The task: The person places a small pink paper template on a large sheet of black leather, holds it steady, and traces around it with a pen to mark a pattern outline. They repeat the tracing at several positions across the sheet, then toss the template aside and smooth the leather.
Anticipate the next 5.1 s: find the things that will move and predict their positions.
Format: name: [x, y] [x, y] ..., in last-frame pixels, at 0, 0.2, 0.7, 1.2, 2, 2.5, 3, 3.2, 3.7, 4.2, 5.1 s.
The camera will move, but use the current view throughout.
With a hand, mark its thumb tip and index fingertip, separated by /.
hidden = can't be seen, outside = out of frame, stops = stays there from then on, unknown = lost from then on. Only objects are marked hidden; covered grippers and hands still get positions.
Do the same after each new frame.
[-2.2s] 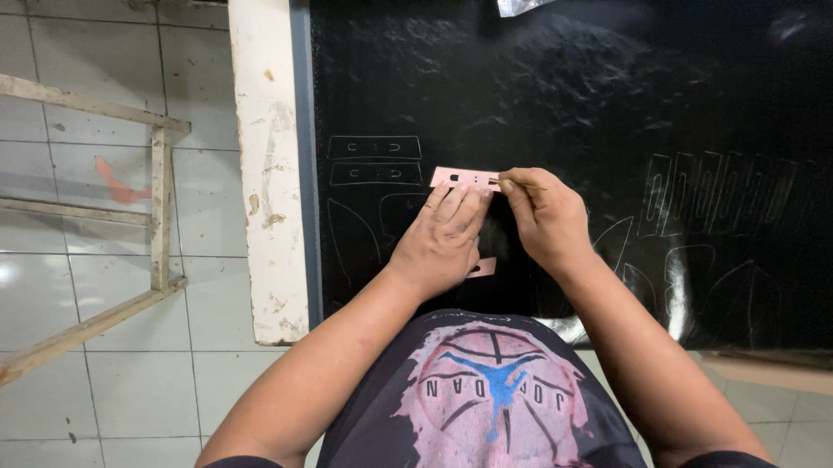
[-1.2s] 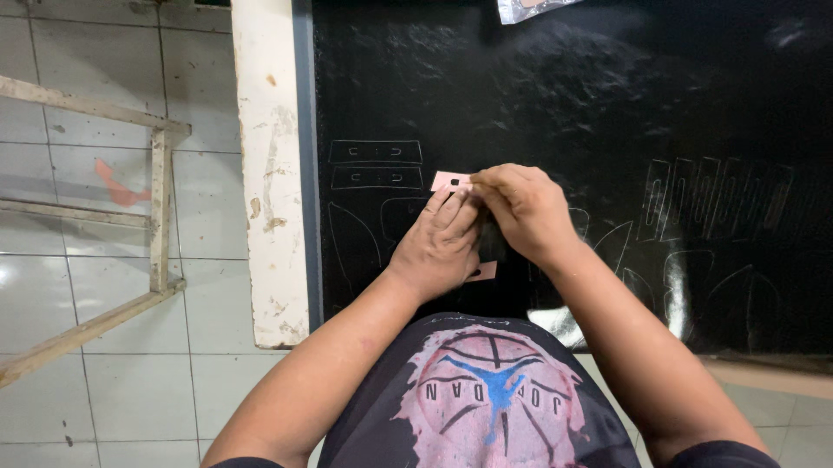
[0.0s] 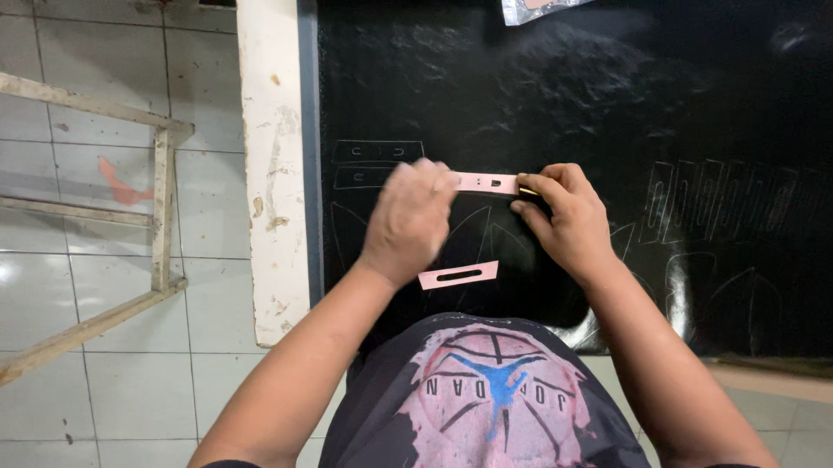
pink paper template with two small holes: [478, 182] [474, 170] [476, 157] [473, 158] [478, 160] [479, 161] [478, 160] [478, 160] [443, 161] [447, 158] hidden
thin gold pen: [527, 191] [522, 174] [528, 162] [526, 164] [532, 167] [532, 168] [541, 148] [531, 149] [446, 156] [469, 150] [532, 176]
left hand: [446, 215]/[453, 177] [438, 179]/[432, 149] [415, 161]/[434, 149] [432, 166]/[434, 153] [437, 167]/[437, 157] [438, 168]/[438, 158] [494, 220]/[498, 174] [492, 219]/[498, 173] [490, 207]/[488, 168] [490, 209]/[492, 175] [518, 156]/[494, 176]
right hand: [516, 206]/[522, 178] [512, 184]/[519, 162] [516, 171]/[522, 153] [515, 171]/[519, 154] [525, 173]/[524, 155] [523, 173]/[524, 158] [540, 154]/[534, 150] [543, 134]/[534, 131] [447, 158]/[445, 153] [454, 152]/[452, 148] [539, 186]/[540, 179]

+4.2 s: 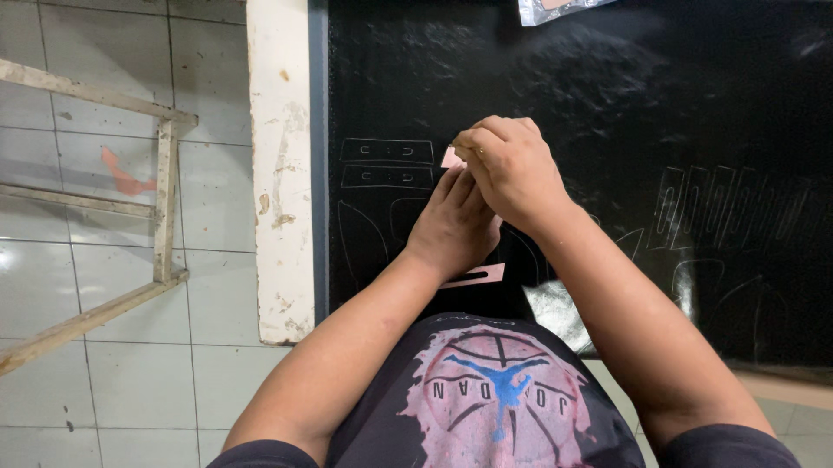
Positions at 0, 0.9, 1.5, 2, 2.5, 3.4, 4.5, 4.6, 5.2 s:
pink paper template with two small holes: [453, 157] hidden hidden hidden [487, 161] [487, 161] [487, 161] [485, 161] [466, 158]
thin gold pen: [476, 149] [539, 178] [527, 189] [516, 199] [531, 171] [535, 171] [506, 159] [500, 158] [474, 160]
left hand: [495, 210]/[498, 175] [526, 157]/[500, 176] [544, 128]/[517, 163] [528, 166]/[506, 175] [497, 224]/[503, 173] [498, 222]/[502, 173] [498, 216]/[497, 186] [499, 214]/[497, 185] [497, 213]/[504, 176]
right hand: [462, 151]/[459, 148] [545, 187]/[547, 181] [491, 187]/[490, 176] [498, 210]/[495, 200] [534, 174]/[533, 165] [522, 168]/[523, 159] [501, 162]/[503, 159] [498, 163]/[499, 154] [479, 168]/[475, 166]

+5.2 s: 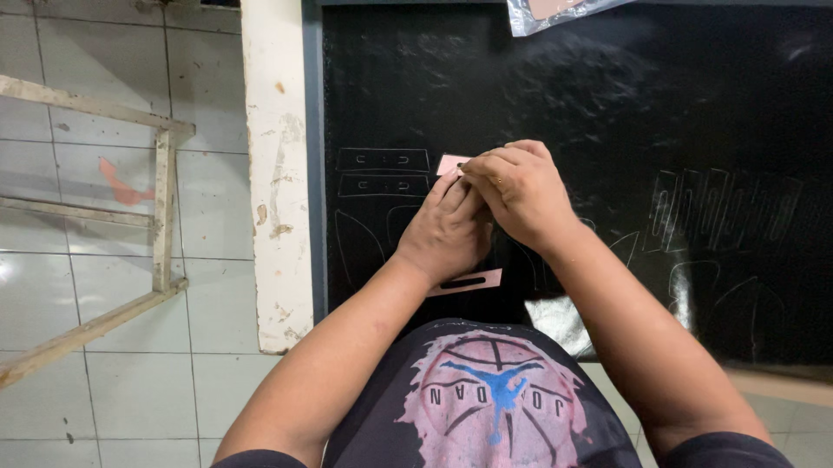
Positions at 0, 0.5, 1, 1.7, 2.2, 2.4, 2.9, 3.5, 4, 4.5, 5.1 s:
pink paper template with two small holes: [458, 165] [469, 163] [509, 176] [560, 184] [560, 184] [560, 184] [556, 190] stops
thin gold pen: [466, 168] [498, 162] [541, 171] [646, 231] [647, 227] [619, 212] [594, 204] [640, 200] [593, 242] stops
left hand: [490, 218]/[496, 182] [465, 215]/[464, 185] [452, 202]/[444, 177] [453, 194]/[447, 143] [450, 191]/[444, 142] [452, 192]/[446, 143] [513, 204]/[514, 175] [516, 203]/[518, 186] [508, 205]/[514, 188] [493, 209]/[511, 187] [511, 200]/[512, 187]
right hand: [471, 175]/[467, 173] [490, 180]/[498, 146] [534, 177]/[538, 166] [642, 223]/[657, 204] [639, 225]/[652, 208] [610, 213]/[620, 193] [583, 202]/[588, 187] [630, 199]/[629, 188] [583, 238]/[595, 203] stops

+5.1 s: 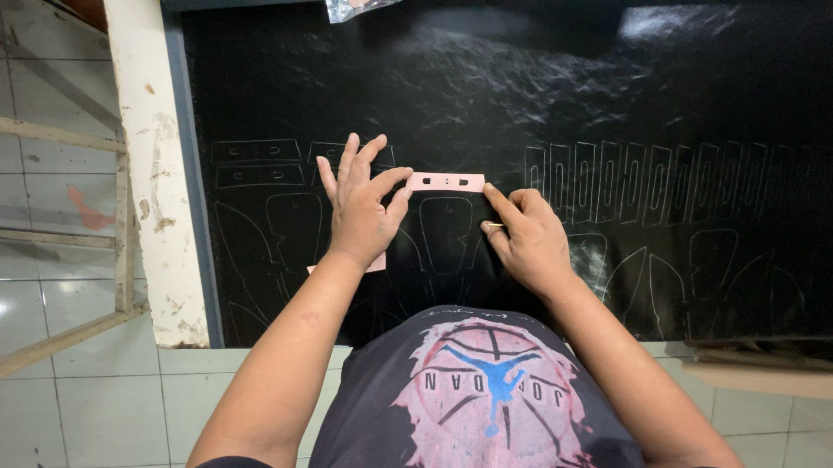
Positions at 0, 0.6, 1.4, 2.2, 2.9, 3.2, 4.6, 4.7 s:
pink paper template with two small holes: [445, 182] [445, 182] [445, 182] [447, 180] [449, 180] [422, 184] [472, 183] [472, 183]
thin gold pen: [495, 225] [492, 199] [496, 197] [473, 183] [451, 168] [419, 178] [493, 175] [495, 176]
left hand: [410, 193]/[411, 180] [407, 194]/[398, 169] [407, 196]/[409, 183] [453, 226]/[455, 187] [463, 229]/[467, 192] [465, 235]/[467, 202] [463, 205]/[458, 198] [469, 200]/[459, 196]
right hand: [484, 227]/[488, 188] [479, 192]/[479, 173] [480, 192]/[483, 172] [557, 130]/[554, 132] [460, 164]/[460, 155] [422, 177]/[423, 172] [493, 179]/[495, 175] [495, 180]/[498, 174]

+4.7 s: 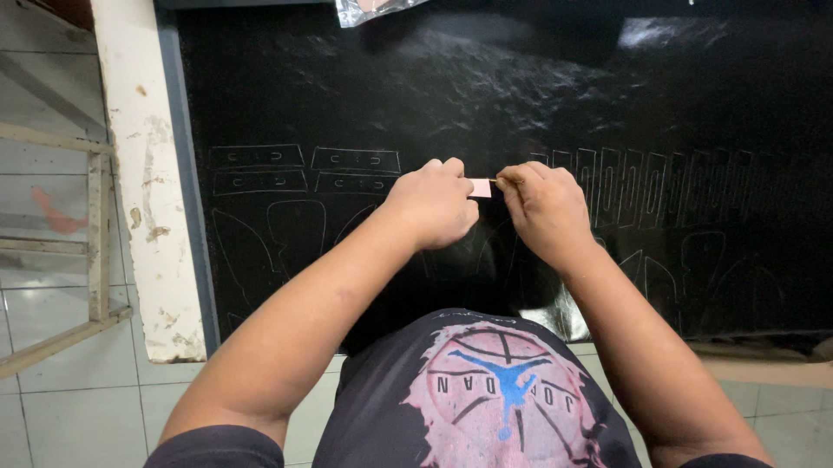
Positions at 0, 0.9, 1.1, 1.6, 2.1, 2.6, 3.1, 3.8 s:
pink paper template with two small holes: [475, 187] [476, 184] [478, 185] [452, 187] [452, 189] [453, 189] [452, 189] [436, 189]
thin gold pen: [498, 181] hidden hidden [507, 194] [487, 195] [475, 190] [466, 192] [441, 192]
left hand: [472, 204]/[460, 200] [488, 152]/[471, 175] [485, 153]/[468, 180] [460, 247]/[461, 199] [451, 246]/[462, 203] [449, 246]/[461, 203] [448, 244]/[461, 202] [453, 249]/[457, 217]
right hand: [499, 184]/[501, 179] [449, 211]/[442, 198] [439, 214]/[433, 202] [501, 198]/[499, 189] [486, 201]/[487, 196] [472, 194]/[473, 188] [469, 201]/[467, 192] [447, 205]/[440, 197]

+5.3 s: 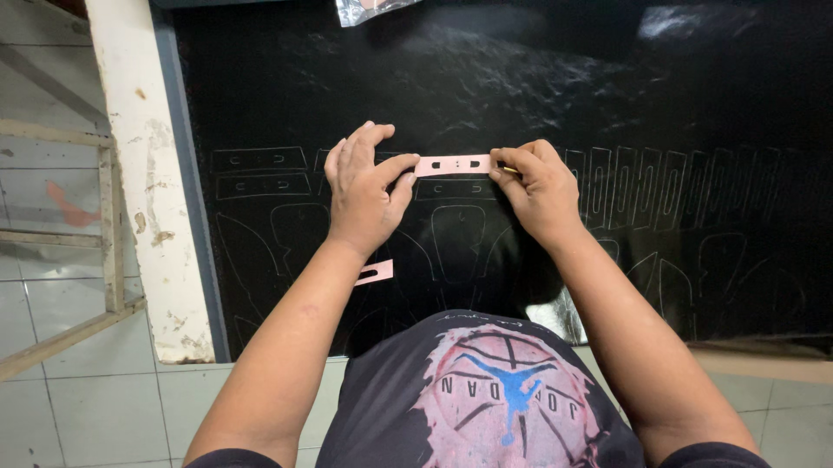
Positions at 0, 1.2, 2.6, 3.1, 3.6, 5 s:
pink paper template with two small holes: [456, 165] [456, 165] [428, 167] [455, 162] [484, 165] [474, 163]
thin gold pen: [510, 170] [511, 174] [430, 153] [471, 155] [508, 162] [509, 178]
left hand: [413, 179]/[414, 164] [412, 183]/[418, 170] [474, 213]/[474, 177] [470, 208]/[473, 177] [484, 183]/[467, 187] [476, 208]/[466, 190]
right hand: [494, 172]/[495, 154] [501, 177]/[497, 158] [434, 159]/[432, 154] [478, 166]/[476, 155] [512, 174]/[514, 167] [517, 181]/[517, 176]

